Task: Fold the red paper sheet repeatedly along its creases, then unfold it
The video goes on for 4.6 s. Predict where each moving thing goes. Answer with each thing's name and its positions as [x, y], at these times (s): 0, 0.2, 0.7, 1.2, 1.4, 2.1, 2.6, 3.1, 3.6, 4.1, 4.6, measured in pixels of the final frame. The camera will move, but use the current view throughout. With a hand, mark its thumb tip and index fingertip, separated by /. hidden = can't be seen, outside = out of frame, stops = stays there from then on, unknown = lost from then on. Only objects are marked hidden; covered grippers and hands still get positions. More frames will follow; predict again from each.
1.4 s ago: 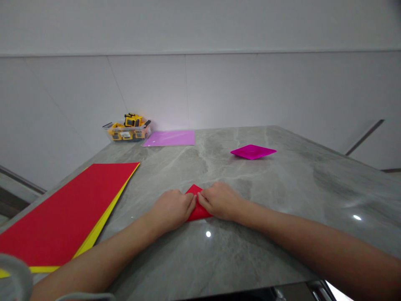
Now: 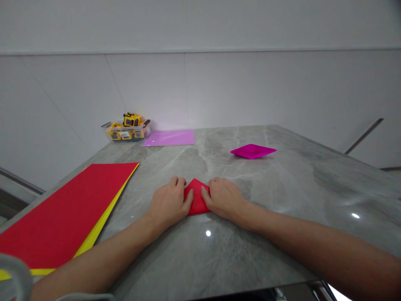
folded red paper: [197, 199] [196, 198] [192, 190] [198, 185] [199, 185] [200, 188] [200, 188] [199, 184] [199, 184] [199, 179] [200, 179]
left hand: [191, 190]/[185, 189] [197, 194]/[188, 193] [200, 197]/[195, 192] [203, 196]/[200, 196] [206, 210]/[202, 200] [202, 205]/[204, 203] [207, 219]/[203, 199] [199, 191]/[201, 198] [198, 192]/[202, 195] [201, 193]/[204, 196] [208, 206]/[207, 209]
right hand: [204, 187]/[210, 190] [202, 183]/[211, 190] [206, 174]/[208, 170] [200, 193]/[210, 214] [201, 190]/[215, 207] [202, 200]/[211, 214] [201, 204]/[213, 222] [202, 196]/[213, 216] [199, 202]/[215, 224] [200, 194]/[211, 226] [198, 193]/[212, 215]

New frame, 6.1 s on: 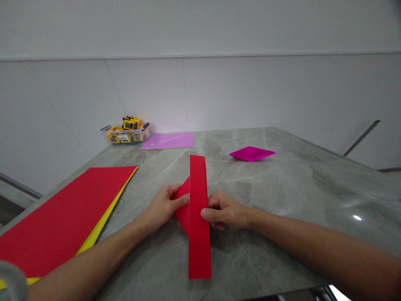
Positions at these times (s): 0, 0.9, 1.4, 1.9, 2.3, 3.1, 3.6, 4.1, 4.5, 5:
folded red paper: [195, 211] [195, 216] [195, 227] [195, 231] [195, 233] [193, 246] [191, 249] [185, 255] stops
left hand: [196, 198]/[195, 199] [194, 205]/[190, 201] [197, 212]/[199, 221] [201, 218]/[204, 228] [205, 221]/[209, 233] [205, 230]/[204, 240] [204, 231]/[183, 238] [203, 224]/[178, 233] [202, 228]/[176, 236] [203, 226]/[180, 240]
right hand: [202, 215]/[215, 229] [198, 217]/[215, 226] [201, 231]/[211, 241] [200, 229]/[219, 242] [198, 226]/[217, 239] [199, 218]/[218, 230] [196, 219]/[216, 224] [197, 218]/[213, 226] [198, 210]/[216, 220] [204, 189]/[219, 214]

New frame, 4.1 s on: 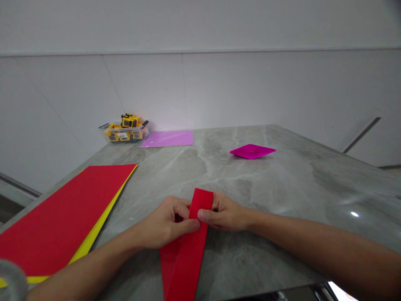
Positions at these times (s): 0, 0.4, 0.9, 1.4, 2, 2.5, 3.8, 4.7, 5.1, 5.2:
folded red paper: [185, 253] [185, 253] [185, 253] [191, 247] [200, 236] [192, 236] [189, 230] [186, 226] [180, 219] [180, 219]
left hand: [204, 221]/[179, 231] [202, 226]/[177, 234] [203, 224]/[181, 238] [205, 217]/[185, 234] [200, 200]/[196, 220] [185, 185]/[184, 201] [177, 181]/[177, 195] [173, 176]/[173, 188] [168, 171]/[166, 182] [167, 171]/[166, 181]
right hand: [198, 216]/[213, 224] [199, 208]/[217, 218] [205, 187]/[220, 212] [200, 198]/[219, 216] [197, 202]/[214, 218] [190, 216]/[214, 232] [182, 234]/[211, 238] [181, 237]/[209, 235] [183, 241]/[211, 242] [184, 243]/[213, 242]

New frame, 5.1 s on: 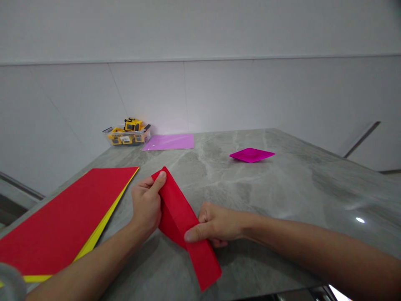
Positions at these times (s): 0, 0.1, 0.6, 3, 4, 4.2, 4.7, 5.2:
folded red paper: [181, 221] [181, 220] [174, 211] [217, 147] [205, 184] [209, 189] [202, 204] [198, 208]
left hand: [170, 174]/[168, 184] [169, 174]/[167, 183] [159, 167]/[157, 175] [184, 176]/[190, 182] [206, 215]/[202, 239] [209, 224]/[198, 246] [208, 225]/[201, 244] [208, 230]/[196, 251]
right hand: [183, 242]/[211, 243] [184, 244]/[213, 244] [190, 266]/[223, 253] [209, 178]/[231, 198] [201, 220]/[215, 227] [202, 220]/[211, 231] [202, 216]/[197, 219] [219, 181]/[232, 191]

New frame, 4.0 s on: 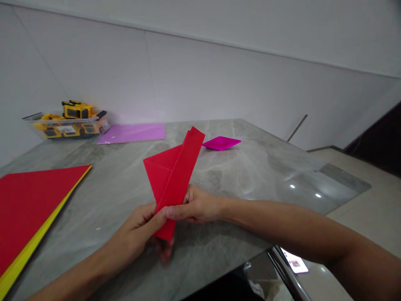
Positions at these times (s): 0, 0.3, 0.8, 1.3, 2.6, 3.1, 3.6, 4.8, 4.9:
folded red paper: [174, 177] [178, 182] [170, 199] [165, 205] [173, 180] [179, 178] [173, 191] [189, 169] [189, 169]
left hand: [174, 211]/[172, 237] [178, 219]/[167, 246] [177, 222]/[170, 243] [176, 227]/[163, 253] [164, 205]/[150, 226] [174, 209]/[171, 225] [181, 214]/[180, 214] [174, 208]/[155, 235] [172, 210]/[151, 237]
right hand: [166, 219]/[185, 221] [167, 218]/[181, 227] [168, 213]/[165, 216] [188, 171]/[203, 180] [196, 158]/[209, 170] [173, 182]/[187, 196] [167, 202]/[176, 212] [170, 198]/[191, 206] [172, 197]/[193, 204]

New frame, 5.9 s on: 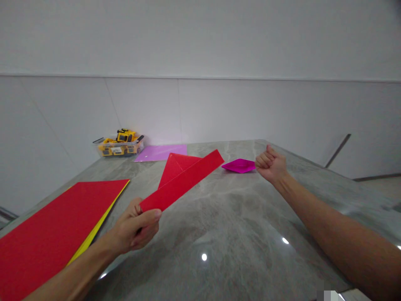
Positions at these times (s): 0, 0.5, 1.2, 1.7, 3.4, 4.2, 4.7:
folded red paper: [180, 176] [218, 196] [222, 192] [201, 193] [201, 210] [198, 211] [193, 222]
left hand: [162, 212]/[137, 242] [205, 232]/[191, 264] [196, 232]/[171, 260] [176, 230]/[151, 258] [206, 228]/[189, 189] [212, 250]/[204, 197] [205, 238]/[199, 196]
right hand: [260, 146]/[265, 166] [198, 230]/[210, 245] [203, 213]/[220, 230] [218, 185]/[231, 200] [196, 244]/[189, 244] [190, 223]/[193, 226] [193, 223]/[188, 222]

